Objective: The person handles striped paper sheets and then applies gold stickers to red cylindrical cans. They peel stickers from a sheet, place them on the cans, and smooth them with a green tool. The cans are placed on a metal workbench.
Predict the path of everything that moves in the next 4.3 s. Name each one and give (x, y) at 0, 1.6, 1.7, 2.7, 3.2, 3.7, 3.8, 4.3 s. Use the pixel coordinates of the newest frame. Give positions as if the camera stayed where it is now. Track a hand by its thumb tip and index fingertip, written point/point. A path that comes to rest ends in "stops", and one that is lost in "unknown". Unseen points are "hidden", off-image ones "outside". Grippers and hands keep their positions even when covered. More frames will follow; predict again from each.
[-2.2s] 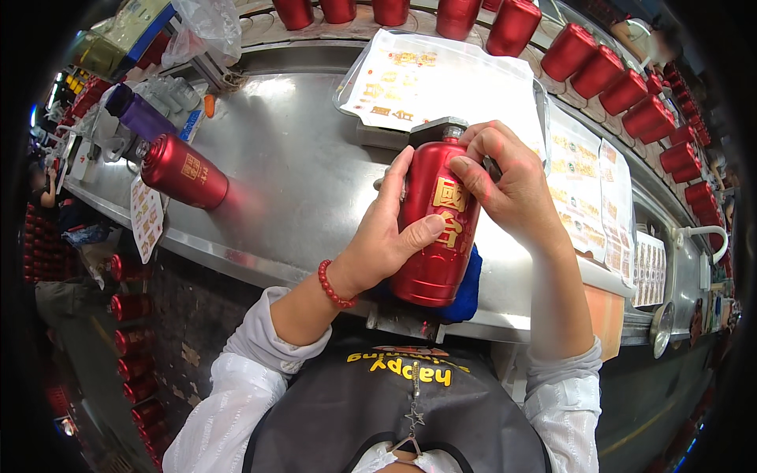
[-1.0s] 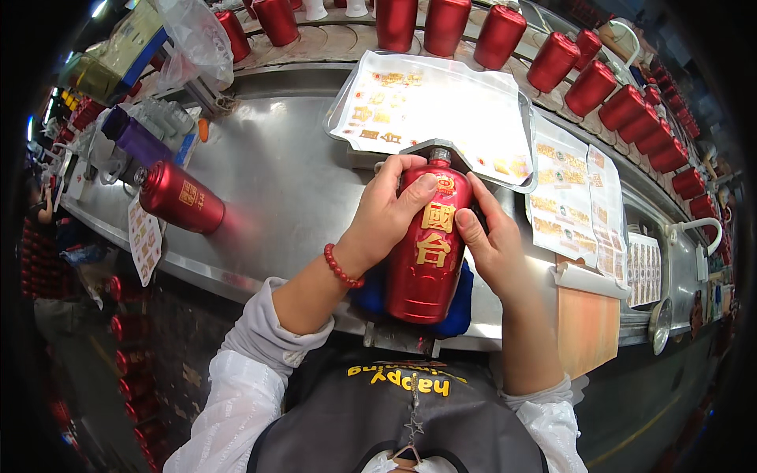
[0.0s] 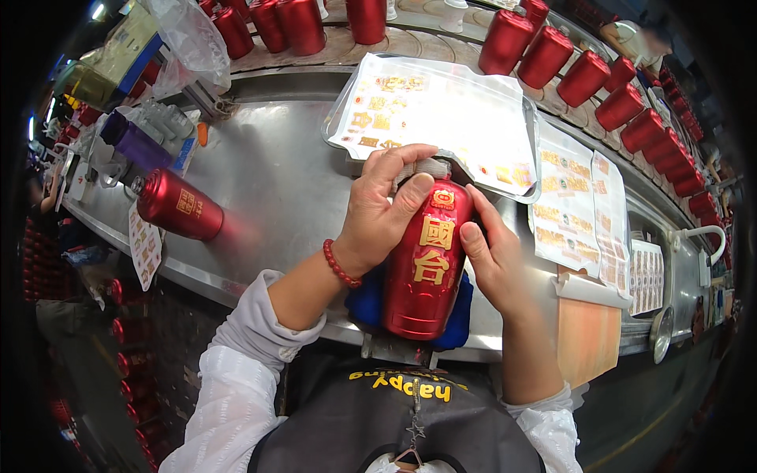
green scraper with black grip: hidden (431, 315) (432, 322) (467, 291) (504, 279) (460, 238) stops
gold dragon sticker strip with green seal: (565, 164) (565, 164) (565, 164) (565, 164) (565, 164) (565, 164) (565, 164) (565, 148)
left hand: (429, 181)/(432, 158) (403, 337)/(387, 244) (408, 336)/(386, 245) (410, 342)/(393, 255) (437, 263)/(464, 215) (410, 288)/(431, 230) (403, 293)/(425, 237) (406, 280)/(428, 234)
right hand: (460, 225)/(469, 191) (445, 303)/(445, 289) (443, 297)/(441, 281) (457, 299)/(464, 281) (504, 269)/(503, 261) (594, 190)/(590, 181) (585, 173)/(592, 162) (585, 140)/(590, 139)

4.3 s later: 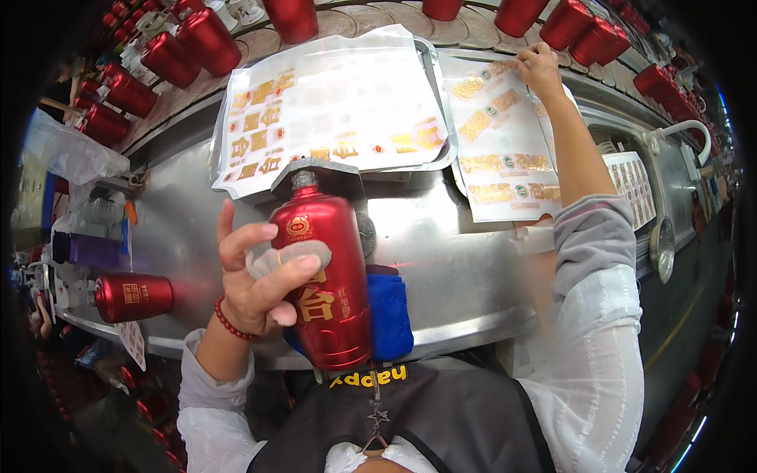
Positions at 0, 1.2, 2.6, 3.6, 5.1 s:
gold dragon sticker strip with green seal: (485, 78) outside (319, 351) (333, 331) (329, 332)
left hand: (293, 326)/(313, 260) (308, 347)/(316, 287) (304, 319)/(308, 322) unknown
right hand: (512, 61)/(518, 58) (545, 253)/(577, 259) (407, 294)/(430, 293) (399, 282)/(420, 285) (365, 329)/(376, 244)

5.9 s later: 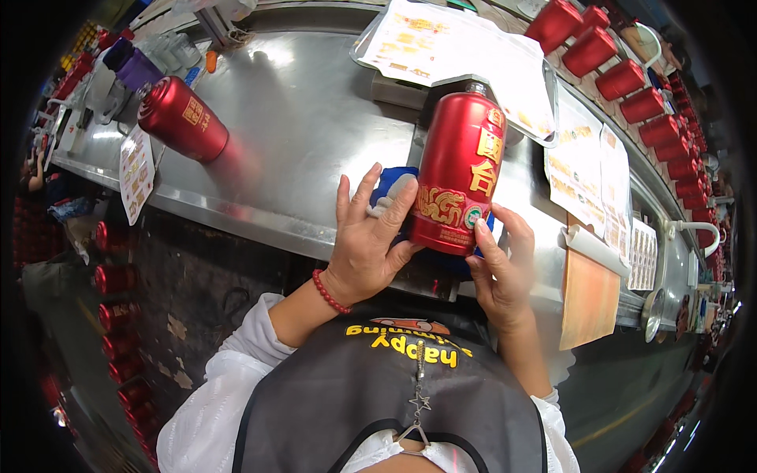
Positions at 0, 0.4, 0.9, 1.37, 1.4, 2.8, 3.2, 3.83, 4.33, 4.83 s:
green scraper with black grip: hidden hidden hidden (536, 232) (543, 236) (493, 242) stops
gold dragon sticker strip with green seal: (457, 212) (457, 211) (440, 208) (444, 205) (445, 205) (455, 213) (453, 209) (463, 209) stops
left hand: (423, 243)/(415, 184) (435, 243)/(419, 164) (442, 249)/(416, 158) (437, 251)/(414, 153) (438, 251)/(414, 153) (455, 202)/(424, 127) (440, 259)/(436, 139) (443, 226)/(427, 137) (444, 200)/(423, 134) (435, 197)/(424, 136)
right hand: (469, 253)/(474, 221) (461, 255)/(477, 215) (459, 258)/(478, 218) (520, 240)/(545, 212) (522, 234)/(544, 203) (503, 229)/(498, 214) (506, 233)/(502, 217) stops

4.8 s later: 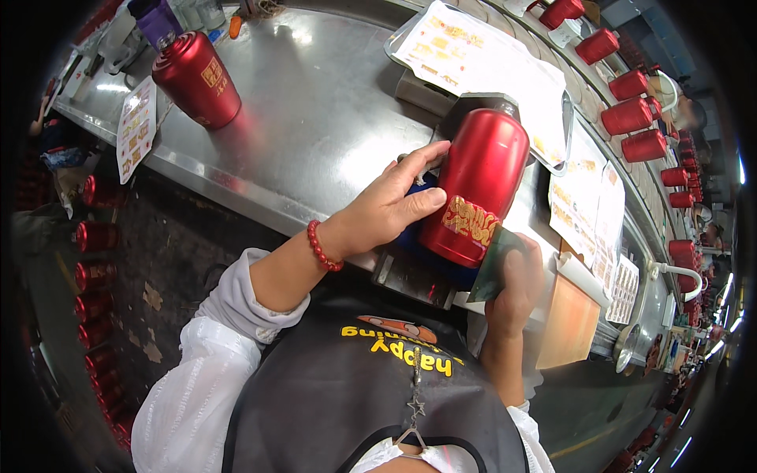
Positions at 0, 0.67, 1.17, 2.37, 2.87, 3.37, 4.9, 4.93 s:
green scraper with black grip: (494, 261) (494, 263) hidden (493, 265) (492, 265) (493, 265) (485, 237) (501, 236)
gold dragon sticker strip with green seal: (471, 221) (470, 222) (472, 221) (474, 222) (469, 222) (468, 223) (449, 215) (453, 217)
left hand: (451, 207)/(445, 144) (446, 194)/(444, 149) (407, 212)/(445, 211) (410, 217)/(439, 221) (407, 229)/(432, 217) (445, 258)/(459, 186) (443, 258)/(431, 167) (442, 258)/(429, 168)

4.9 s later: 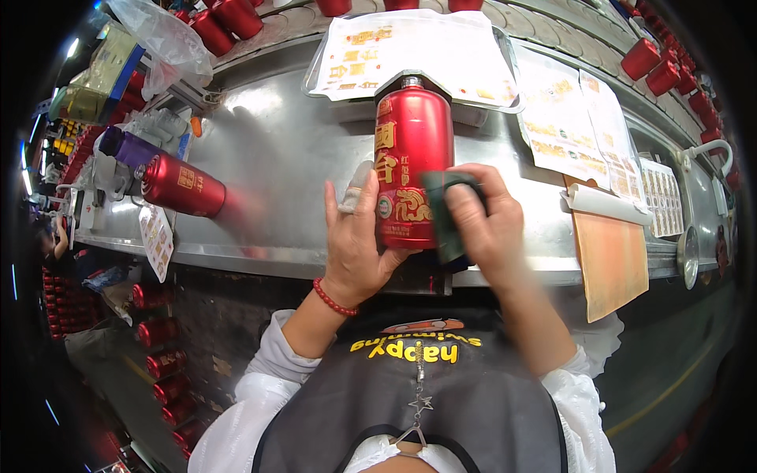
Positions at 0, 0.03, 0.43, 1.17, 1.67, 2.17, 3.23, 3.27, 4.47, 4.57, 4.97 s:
green scraper with black grip: (450, 210) (469, 202) (475, 206) (453, 250) (476, 179) (473, 198) (446, 216) (440, 237) (403, 200) (396, 200) (454, 200)
gold dragon sticker strip with green seal: (407, 206) (412, 206) (412, 206) (414, 208) (410, 208) (410, 208) (413, 206) (417, 204) hidden hidden (423, 199)
left hand: (422, 247)/(369, 172) (420, 248)/(368, 173) (417, 245)/(368, 175) (415, 243)/(377, 171) (427, 245)/(381, 157) (410, 235)/(431, 167) (427, 247)/(376, 159) (426, 245)/(376, 159) (432, 237)/(366, 157) (431, 237)/(364, 157) (422, 244)/(408, 199)
right hand: (463, 192)/(464, 175) (471, 185)/(470, 173) (480, 189)/(478, 184) (453, 247)/(453, 223) (457, 192)/(457, 168) (471, 192)/(474, 182) (452, 227)/(446, 202) (449, 237)/(446, 213) (400, 181)/(405, 154) (396, 179)/(400, 155) (456, 176)/(453, 158)

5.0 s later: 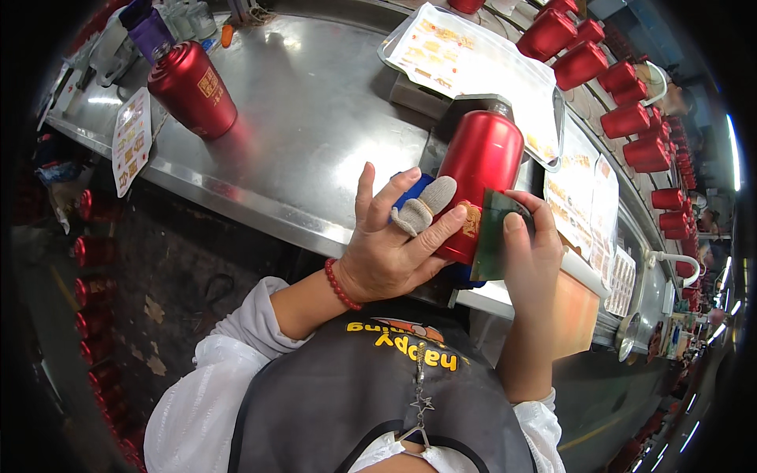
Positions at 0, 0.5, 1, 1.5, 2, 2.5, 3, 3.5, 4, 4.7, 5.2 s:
red bottle with gold characters: (478, 183) (477, 183) (476, 181) (475, 182) (479, 185) (476, 183) (477, 188) (489, 188) (493, 187) (479, 193) (481, 194)
green scraper with black grip: (498, 232) (497, 231) (495, 230) (495, 229) (498, 233) (497, 233) (510, 241) (517, 234) (516, 236) (538, 283) (510, 207)
gold dragon sticker strip with green seal: (470, 219) (463, 216) (464, 216) (461, 217) (466, 219) (465, 219) (461, 226) (478, 235) (480, 233) (460, 221) (462, 214)
left hand: (446, 256)/(461, 214) (443, 261)/(444, 205) (436, 252)/(441, 214) (425, 255)/(436, 219) (431, 263)/(441, 228) (436, 265)/(453, 222) (436, 269)/(444, 183) (464, 279)/(495, 149) (480, 230)/(507, 151) (509, 135)/(518, 105) (471, 196)/(470, 131)
right hand: (510, 214)/(510, 196) (506, 212)/(507, 193) (504, 212)/(505, 193) (505, 212)/(505, 192) (507, 214)/(508, 195) (505, 215)/(507, 196) (508, 225)/(511, 217) (513, 227)/(513, 212) (512, 225)/(513, 210) (540, 271)/(540, 252) (582, 288)/(588, 270)

